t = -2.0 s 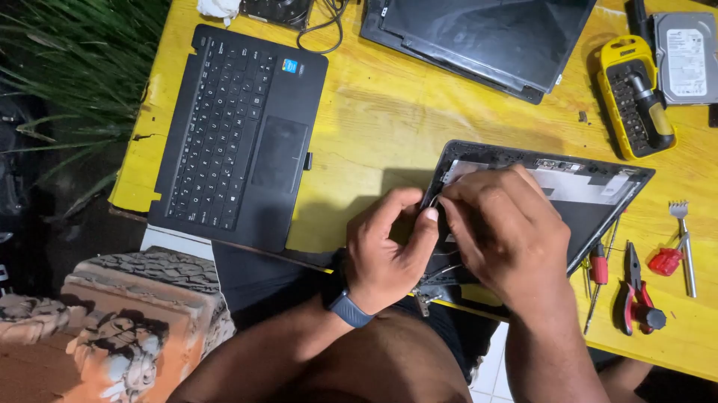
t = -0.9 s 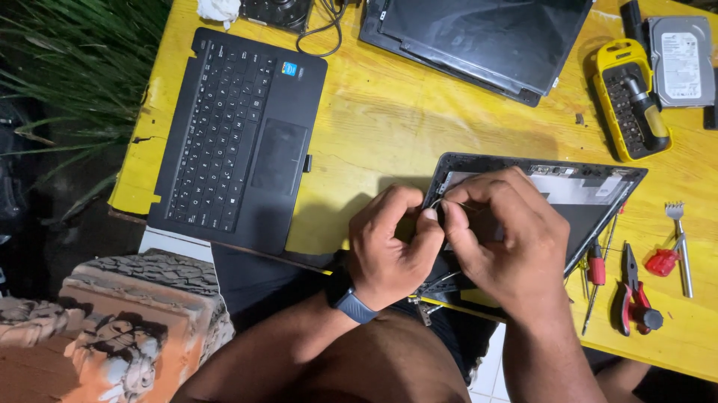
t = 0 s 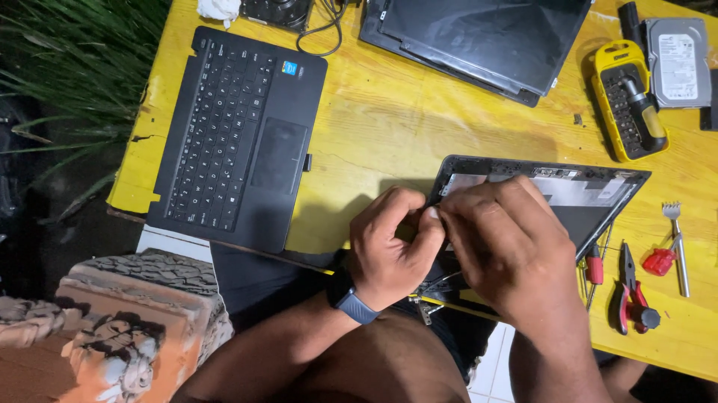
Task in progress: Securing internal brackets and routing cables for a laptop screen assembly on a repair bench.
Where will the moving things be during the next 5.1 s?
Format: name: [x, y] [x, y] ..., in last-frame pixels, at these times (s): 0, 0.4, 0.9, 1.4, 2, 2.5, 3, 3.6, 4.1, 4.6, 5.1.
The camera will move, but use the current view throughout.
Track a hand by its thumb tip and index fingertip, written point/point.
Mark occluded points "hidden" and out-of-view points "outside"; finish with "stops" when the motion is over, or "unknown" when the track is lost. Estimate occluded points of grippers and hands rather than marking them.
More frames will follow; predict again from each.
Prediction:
black laptop screen back cover: [517, 237] [515, 236] [513, 232] [516, 234] [520, 236] [520, 233] [521, 232] [519, 232] [525, 234] [534, 235] [536, 235]
left hand: [427, 210]/[420, 220] [428, 210]/[421, 220] [426, 208]/[425, 215] [429, 210]/[428, 217] [435, 216]/[430, 217] [436, 213]/[434, 209] [437, 211]/[436, 203] [436, 210]/[437, 187] [441, 197]/[439, 195] [441, 204]/[443, 200] [441, 207]/[441, 200]
right hand: [445, 210]/[448, 208] [450, 209]/[453, 205] [444, 197]/[450, 198] [453, 206]/[465, 206] [459, 196]/[465, 195] [453, 205]/[460, 207] [463, 177]/[467, 181] [464, 185]/[466, 184] [461, 183]/[470, 190] [467, 189]/[481, 198] [476, 197]/[484, 203]

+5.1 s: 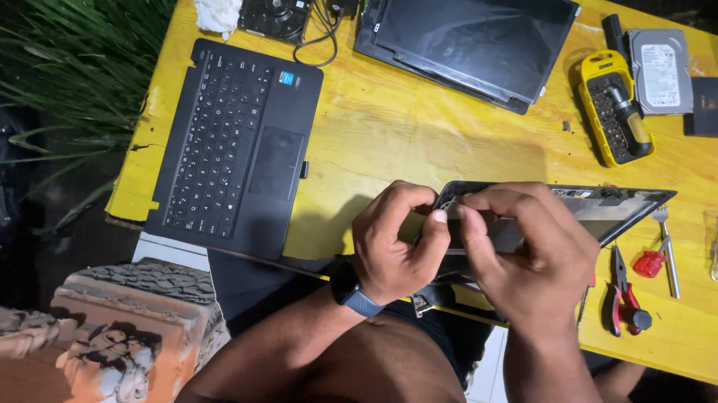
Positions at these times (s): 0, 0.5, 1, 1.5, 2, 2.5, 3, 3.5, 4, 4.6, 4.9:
black laptop screen back cover: [524, 237] [523, 238] [522, 237] [523, 238] [525, 240] [525, 238] [530, 236] [531, 233] [529, 228] [532, 228] [537, 228]
thin white cable: [449, 203] [449, 200] [450, 197] [454, 197] [461, 202] [466, 201] [467, 196] [477, 183] [474, 182] [472, 183] [472, 190]
left hand: [433, 211]/[433, 205] [433, 208]/[437, 202] [431, 209]/[432, 202] [437, 205]/[436, 204] [447, 202]/[449, 186] [442, 196]/[442, 187] [447, 191]/[442, 185] [440, 184]/[441, 177] [439, 179]/[441, 172] stops
right hand: [466, 201]/[474, 207] [459, 199]/[472, 206] [461, 193]/[475, 200] [470, 199]/[475, 205] [472, 204]/[474, 207] [491, 204]/[493, 209] [494, 197]/[497, 203] [521, 178]/[525, 190] [517, 183]/[518, 192] [521, 187]/[524, 200] [520, 198]/[522, 205]

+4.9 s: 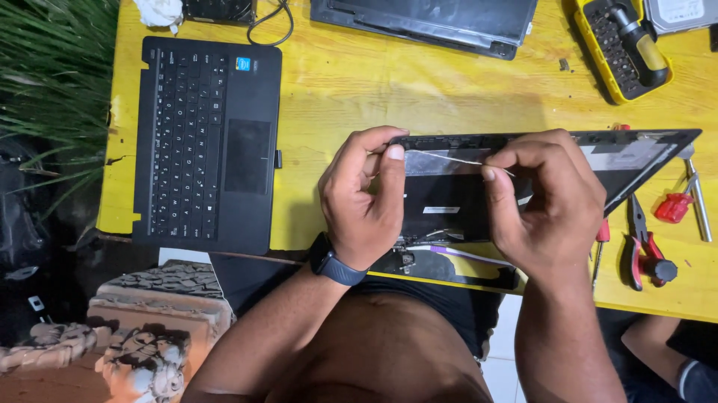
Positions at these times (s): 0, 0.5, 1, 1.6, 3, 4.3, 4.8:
thin white cable: [441, 157] [438, 152] [430, 159] [423, 155] [448, 147] [456, 152] [464, 152]
left hand: [393, 149]/[404, 139] [391, 160]/[402, 138] [389, 156]/[400, 141] [393, 156]/[399, 142] [441, 146]/[437, 124] [441, 150]/[442, 126] [449, 152]/[448, 128]
right hand: [495, 158]/[498, 166] [485, 156]/[489, 163] [469, 174]/[474, 180] [466, 170]/[467, 178] [483, 144]/[485, 146] [488, 150]/[488, 150] [494, 151]/[493, 153]

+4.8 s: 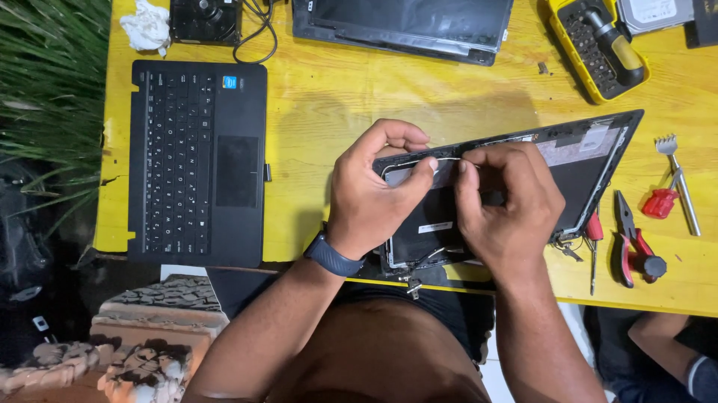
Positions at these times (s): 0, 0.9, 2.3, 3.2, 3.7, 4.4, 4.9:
black laptop screen back cover: [492, 199] [500, 195] [502, 188] [500, 195] [480, 186] [464, 169] [467, 163]
thin white cable: [441, 159] [444, 161] [448, 152] [452, 150] [393, 113] stops
left hand: [427, 159]/[423, 137] [433, 156]/[431, 136] [437, 154]/[438, 134] [447, 153]/[451, 132] [427, 144]/[430, 121] [391, 107]/[395, 91] [342, 155]/[341, 131]
right hand: [471, 156]/[470, 159] [465, 169]/[467, 172] [474, 154]/[481, 160] [497, 158]/[502, 158] [579, 165]/[592, 153] [574, 158]/[586, 141] [577, 153]/[591, 140]

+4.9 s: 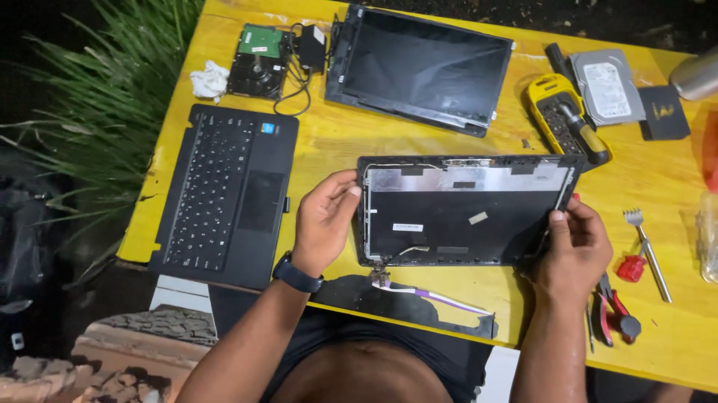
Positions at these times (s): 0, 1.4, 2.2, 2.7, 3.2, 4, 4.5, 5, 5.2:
black laptop screen back cover: [462, 210] [460, 208] [465, 207] [466, 207] [485, 165] [518, 124] [553, 101] [573, 90] [557, 93]
left hand: [357, 192]/[358, 173] [360, 214]/[367, 196] [363, 214]/[359, 185] [365, 213]/[360, 183] [348, 163]/[397, 117] [406, 33]/[479, 29] [413, 20]/[472, 11] [443, 70]/[446, 114] [445, 67]/[442, 110]
right hand: [556, 213]/[568, 203] [559, 212]/[565, 201] [560, 211]/[567, 202] [562, 214]/[570, 204] [609, 176]/[618, 167] [668, 124]/[684, 102] outside [473, 145]/[472, 134] [465, 151]/[460, 135]

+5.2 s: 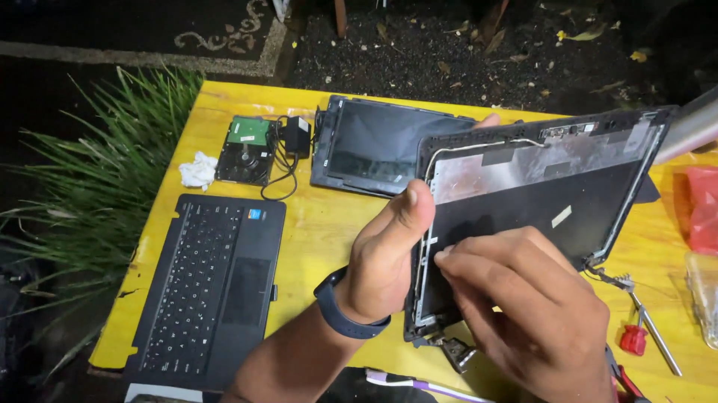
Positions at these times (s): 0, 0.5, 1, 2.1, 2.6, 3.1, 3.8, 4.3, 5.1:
black laptop screen back cover: [530, 216] [513, 212] [506, 208] [495, 198] [494, 197] [495, 198] [491, 196] [483, 190] [495, 177]
left hand: [421, 189]/[423, 226] [428, 188]/[476, 179] [428, 197]/[444, 231] [421, 202]/[482, 124] [420, 197]/[488, 124] [419, 201]/[482, 123] [420, 206]/[484, 121] [414, 193]/[480, 116] [401, 185]/[452, 120]
right hand: [448, 278]/[442, 263] [447, 316]/[425, 284] [436, 282]/[431, 266] [498, 324]/[523, 300] [496, 320]/[511, 299] [496, 321]/[516, 307] [499, 329]/[515, 291] [490, 338]/[503, 314] [472, 342]/[476, 312]

